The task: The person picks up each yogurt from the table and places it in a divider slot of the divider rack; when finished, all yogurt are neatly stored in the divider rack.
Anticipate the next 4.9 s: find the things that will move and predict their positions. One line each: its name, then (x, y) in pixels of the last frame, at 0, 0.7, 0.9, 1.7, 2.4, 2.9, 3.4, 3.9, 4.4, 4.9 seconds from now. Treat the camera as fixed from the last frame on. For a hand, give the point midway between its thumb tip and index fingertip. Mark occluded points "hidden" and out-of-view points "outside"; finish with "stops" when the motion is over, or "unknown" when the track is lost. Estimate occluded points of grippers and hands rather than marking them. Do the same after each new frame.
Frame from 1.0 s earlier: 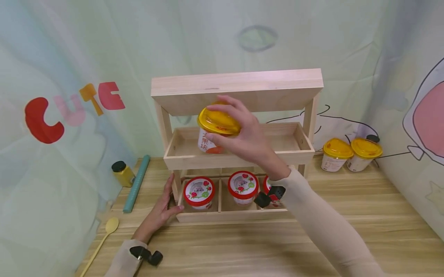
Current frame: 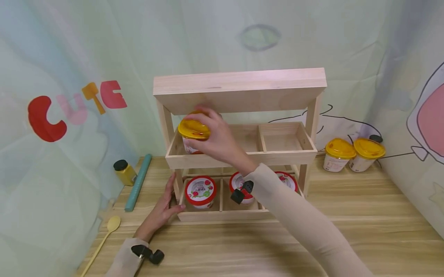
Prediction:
yellow-lidded yogurt cup: (338, 155) (338, 155) (338, 155) (338, 155) (338, 155) (338, 155) (338, 155) (333, 152) (330, 153) (328, 153)
right hand: (179, 131) (180, 132) (189, 133) (257, 144) (309, 142) (324, 146) (323, 145) (316, 145) (312, 145) (309, 147)

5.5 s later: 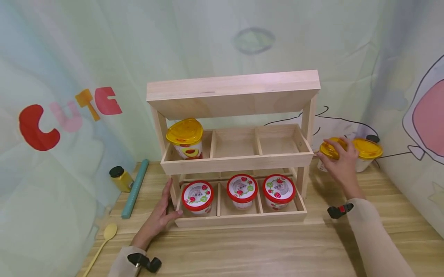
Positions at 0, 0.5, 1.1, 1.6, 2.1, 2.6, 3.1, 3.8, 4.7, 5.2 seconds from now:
yellow-lidded yogurt cup: (330, 154) (341, 143) (334, 125) (292, 121) (247, 128) (233, 134) stops
right hand: (312, 148) (322, 138) (316, 120) (275, 117) (228, 127) (212, 135) (208, 136) (237, 132) (292, 133) (311, 131)

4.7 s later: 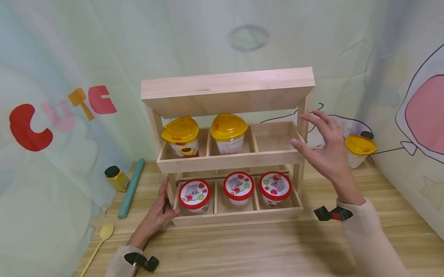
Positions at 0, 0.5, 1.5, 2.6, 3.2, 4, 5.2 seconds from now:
yellow-lidded yogurt cup: (358, 151) (358, 151) (358, 151) (355, 151) (354, 151) (356, 142) (357, 135)
right hand: (287, 130) (306, 128) (337, 132) (341, 138) (338, 143) (341, 135) (338, 128)

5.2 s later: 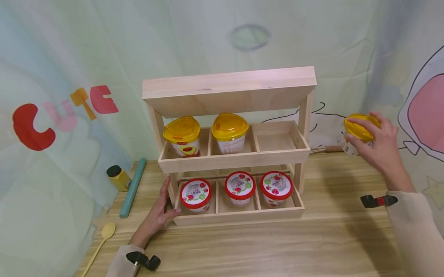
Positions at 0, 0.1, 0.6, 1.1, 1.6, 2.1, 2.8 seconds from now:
yellow-lidded yogurt cup: (359, 134) (358, 133) (353, 128) (345, 126) (330, 126) (313, 124) (285, 129)
right hand: (340, 128) (339, 128) (333, 124) (329, 124) (314, 125) (300, 125) (272, 130)

